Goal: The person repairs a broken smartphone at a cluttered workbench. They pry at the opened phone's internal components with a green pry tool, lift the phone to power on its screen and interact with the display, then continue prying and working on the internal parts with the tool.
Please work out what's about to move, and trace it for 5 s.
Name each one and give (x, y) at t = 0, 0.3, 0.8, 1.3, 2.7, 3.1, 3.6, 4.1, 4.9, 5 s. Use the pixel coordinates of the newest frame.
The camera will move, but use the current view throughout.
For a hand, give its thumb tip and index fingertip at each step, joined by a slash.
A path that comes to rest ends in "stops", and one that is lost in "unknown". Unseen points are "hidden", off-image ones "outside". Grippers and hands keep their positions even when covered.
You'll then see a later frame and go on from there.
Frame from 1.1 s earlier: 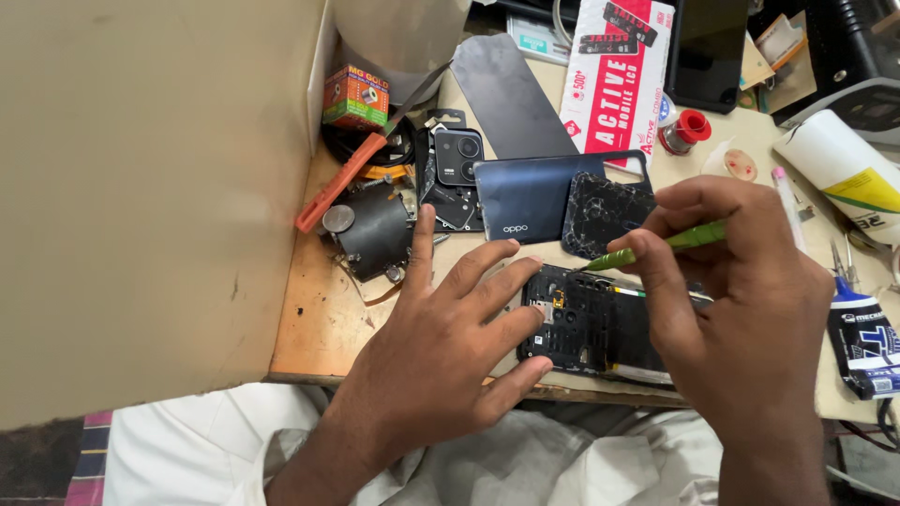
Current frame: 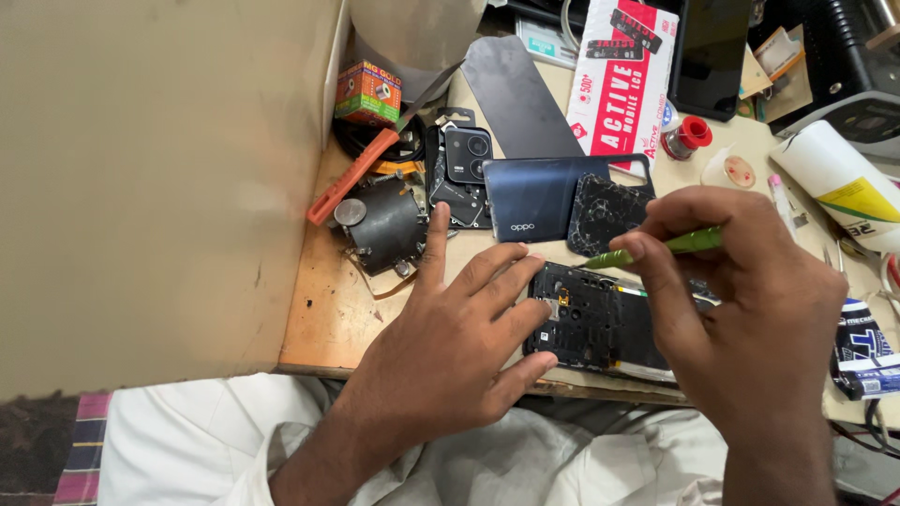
green pry tool: (658, 247) (631, 243) (631, 235) (623, 228) (636, 296) (635, 303) (624, 308) (690, 294) (701, 290) (723, 297)
left hand: (549, 364)/(537, 314) (549, 368)/(539, 313) (547, 366)/(536, 312) (553, 363)/(540, 310) (551, 364)/(537, 305) (550, 365)/(540, 308) (550, 369)/(543, 311) (558, 376)/(542, 311) (555, 393)/(548, 308) (554, 395)/(547, 310)
right hand: (633, 237)/(664, 214) (611, 228)/(638, 202) (592, 220)/(620, 226) (598, 240)/(618, 224) (639, 310)/(644, 279) (629, 312)/(629, 290) (623, 319)/(629, 298) (683, 308)/(697, 293) (714, 275)/(696, 282) (736, 283)/(714, 293)

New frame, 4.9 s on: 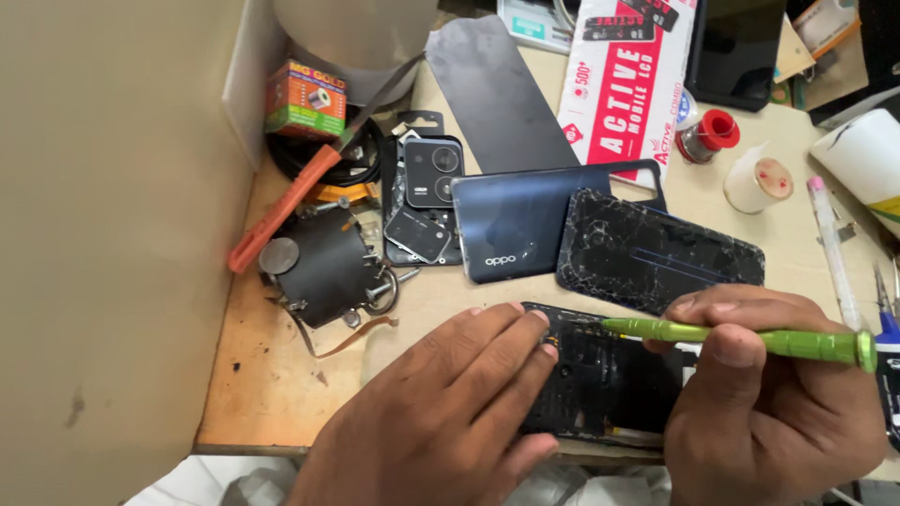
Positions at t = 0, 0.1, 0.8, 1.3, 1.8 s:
green pry tool: (724, 336) (752, 346) (741, 315) (697, 280) (712, 269)
left hand: (545, 449)/(536, 349) (543, 452)/(535, 351) (544, 447)/(534, 348) (551, 424)/(538, 330) (553, 411)/(546, 320)
right hand: (741, 322)/(717, 322) (771, 334)/(740, 336) (701, 288)/(725, 299) (655, 257)/(785, 337) (696, 291)/(713, 262)

